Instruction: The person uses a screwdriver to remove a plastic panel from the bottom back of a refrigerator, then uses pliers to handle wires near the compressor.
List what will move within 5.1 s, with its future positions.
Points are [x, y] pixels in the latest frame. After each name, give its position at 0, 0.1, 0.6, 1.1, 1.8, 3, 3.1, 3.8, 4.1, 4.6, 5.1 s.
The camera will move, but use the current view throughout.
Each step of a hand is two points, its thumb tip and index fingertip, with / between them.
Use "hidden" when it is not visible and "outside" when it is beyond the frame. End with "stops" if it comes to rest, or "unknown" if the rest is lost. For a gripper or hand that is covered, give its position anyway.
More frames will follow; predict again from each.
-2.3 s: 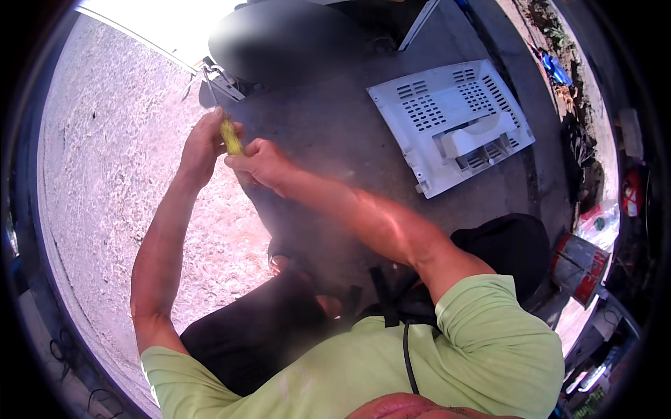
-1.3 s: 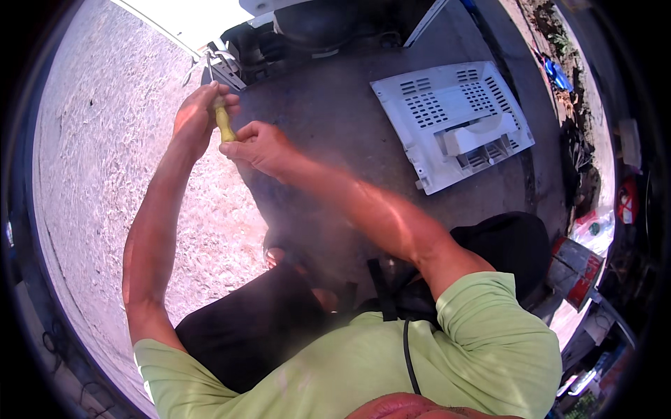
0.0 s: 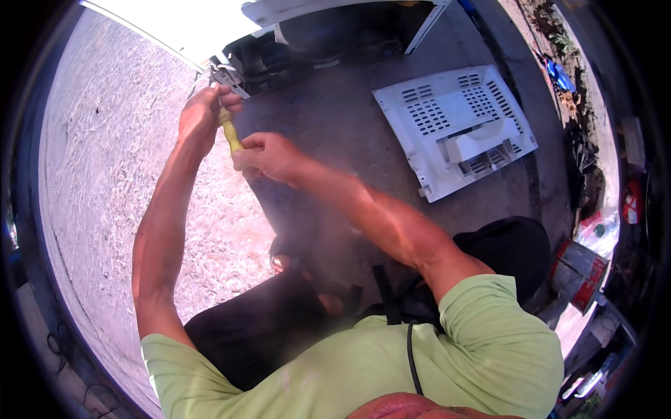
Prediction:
yellow-handled screwdriver: [228, 123] [228, 119] [228, 120] [230, 120] [244, 124] [266, 127] [266, 124] [249, 121] [243, 119] [244, 115] [246, 114]
left hand: [213, 87]/[225, 89] [213, 84]/[224, 87] [212, 78]/[224, 81] [214, 73]/[225, 75] [217, 66]/[223, 72] [225, 77]/[215, 83] [228, 85]/[220, 91] [269, 146]/[271, 139] [226, 84]/[235, 87] stops
right hand: [234, 152]/[238, 154] [229, 158]/[243, 149] [231, 153]/[245, 145] [236, 153]/[242, 146] [253, 166]/[267, 149] [273, 162]/[283, 157] [272, 161]/[282, 157] [259, 151]/[267, 149] [252, 150]/[260, 148] [254, 145]/[260, 144] [257, 142]/[260, 146]

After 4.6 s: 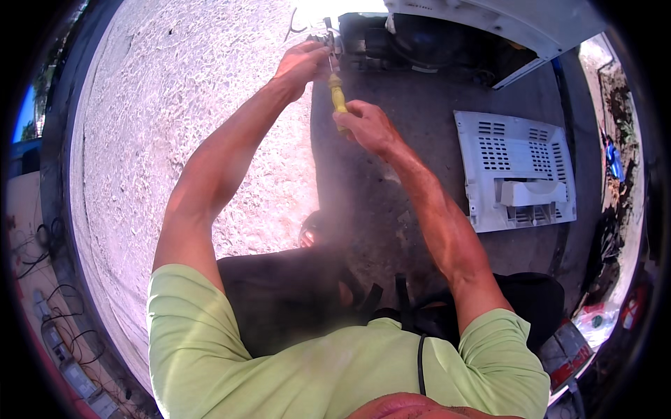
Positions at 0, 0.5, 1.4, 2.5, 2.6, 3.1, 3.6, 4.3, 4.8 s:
yellow-handled screwdriver: [335, 85] [337, 84] [330, 88] [321, 88] [321, 88] [316, 88] stops
left hand: [330, 47]/[332, 52] [329, 47]/[332, 51] [333, 45]/[330, 49] [323, 44]/[328, 50] [324, 44]/[327, 50] [317, 41]/[324, 46] stops
right hand: [337, 116]/[340, 118] [340, 115]/[340, 119] [332, 117]/[326, 123] [321, 125]/[322, 129] [315, 129]/[330, 125] [312, 128]/[326, 125] [309, 123]/[317, 124] [481, 66]/[468, 70] [477, 64]/[471, 69]

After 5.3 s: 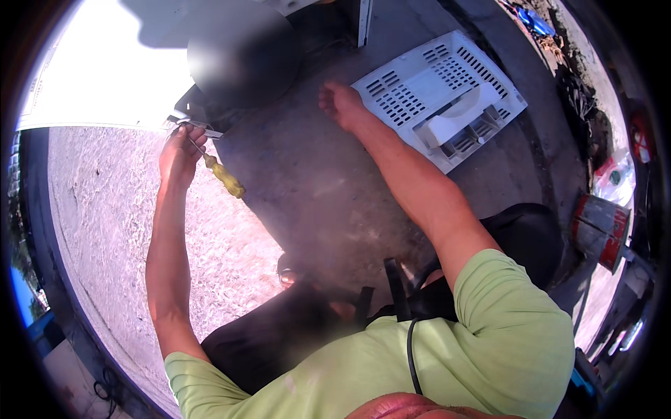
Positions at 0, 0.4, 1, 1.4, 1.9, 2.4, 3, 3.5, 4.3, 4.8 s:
yellow-handled screwdriver: [213, 164] [210, 164] [220, 154] [217, 153] [233, 157] [244, 159] [262, 158] [285, 168] [281, 166] [259, 153]
grey power cord with metal clamp: [175, 124] [175, 124] [175, 124] [175, 124] [175, 124] [175, 124] [175, 124] [175, 124] [192, 149] [223, 151]
left hand: [182, 128]/[193, 125] [181, 127]/[192, 124] [179, 127]/[188, 126] [178, 128]/[186, 124] [182, 125]/[187, 123] [182, 124]/[191, 121] [192, 130]/[203, 126] [230, 156]/[233, 156] [205, 145]/[213, 142] [229, 151]/[231, 148]
right hand: [326, 84]/[321, 91] [230, 175]/[225, 189] [228, 171]/[237, 169] [230, 171]/[237, 156] [247, 172]/[252, 160] [258, 172]/[261, 161] [276, 169]/[279, 160] [294, 176]/[299, 170] [292, 172]/[295, 165] [262, 151]/[259, 149]

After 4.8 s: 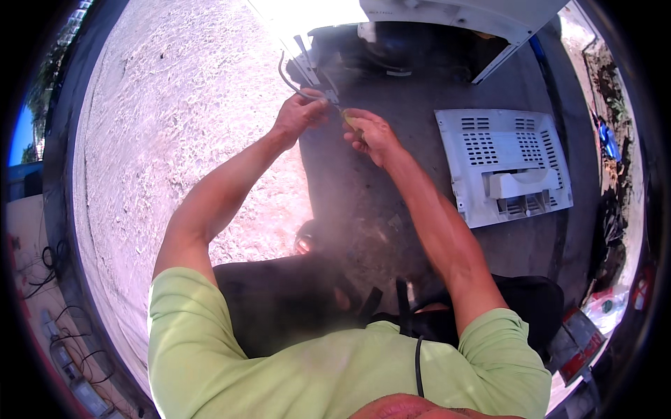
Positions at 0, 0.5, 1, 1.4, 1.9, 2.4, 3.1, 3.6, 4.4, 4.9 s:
yellow-handled screwdriver: [348, 118] [346, 113] [344, 118] [348, 128] [349, 136] [362, 142] [364, 143] [364, 143] [364, 144] [373, 145]
grey power cord with metal clamp: [313, 97] [324, 97] [325, 102] [276, 112] [287, 74] [287, 81] [300, 80] [303, 73] [306, 83] [289, 92]
left hand: [324, 100]/[324, 99] [331, 96]/[333, 105] [323, 101]/[330, 104] [268, 115]/[277, 121] [278, 77]/[282, 81] [313, 101]/[308, 110] [314, 90]/[304, 77] [312, 69]/[298, 51] [323, 67]/[306, 50] [301, 55]/[299, 51]
right hand: [354, 118]/[348, 115] [347, 99]/[341, 106] [343, 106]/[338, 113] [342, 124]/[342, 127] [351, 146]/[350, 135] [363, 150]/[363, 139] [365, 151]/[368, 142] [368, 150]/[368, 142] [371, 156]/[371, 145] [381, 155]/[384, 145]

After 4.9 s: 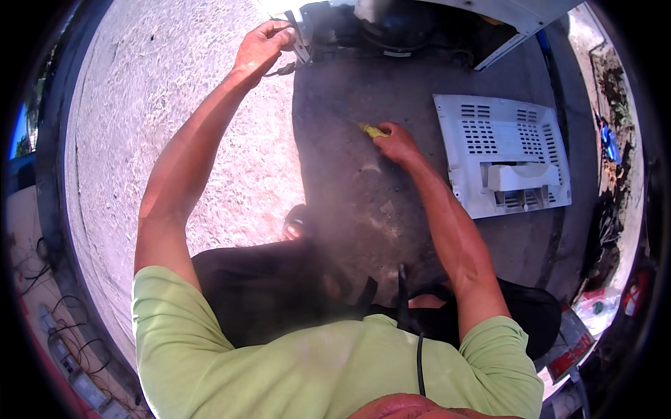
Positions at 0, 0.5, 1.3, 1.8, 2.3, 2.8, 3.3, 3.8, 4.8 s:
yellow-handled screwdriver: [366, 128] [373, 127] [373, 127] [377, 133] [376, 143] [380, 135] stops
left hand: [291, 32]/[290, 29] [284, 36]/[284, 37] [287, 59]/[284, 60] [339, 46]/[333, 26] [411, 32]/outside [407, 39]/outside [404, 32]/outside outside [356, 12]/[355, 11]
right hand: [375, 139]/[377, 128] [385, 140]/[390, 130] [389, 140]/[394, 130] [394, 142]/[398, 134] [404, 151]/[405, 144] [402, 140]/[401, 136] [414, 107]/[411, 109] [434, 72]/[424, 73] [411, 15]/[416, 30]

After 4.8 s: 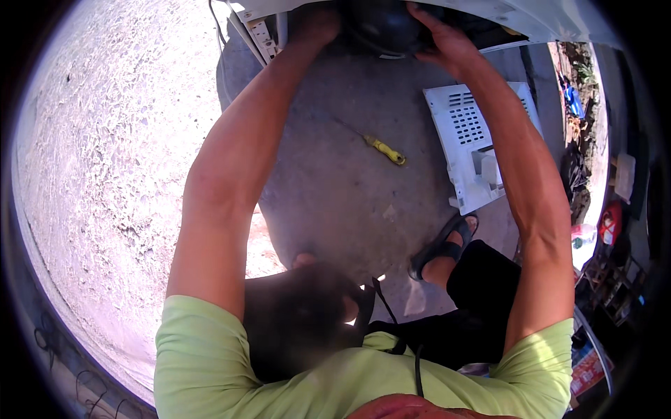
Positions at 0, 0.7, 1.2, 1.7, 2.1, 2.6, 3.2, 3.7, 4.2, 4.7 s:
yellow-handled screwdriver: [373, 142] [373, 142] [373, 142] [373, 141] [341, 104] [327, 90] [320, 81] [320, 91] [321, 100] [337, 99]
left hand: outside [337, 72]/[332, 63] [343, 65]/[339, 59] [386, 150]/[374, 144] [345, 120]/[346, 112] [330, 107]/[329, 97] [312, 90]/[317, 66] [325, 72]/[316, 67] [324, 109]/[316, 85] [343, 107]/[323, 90]
right hand: [412, 6]/[406, 20] outside outside outside outside outside stops

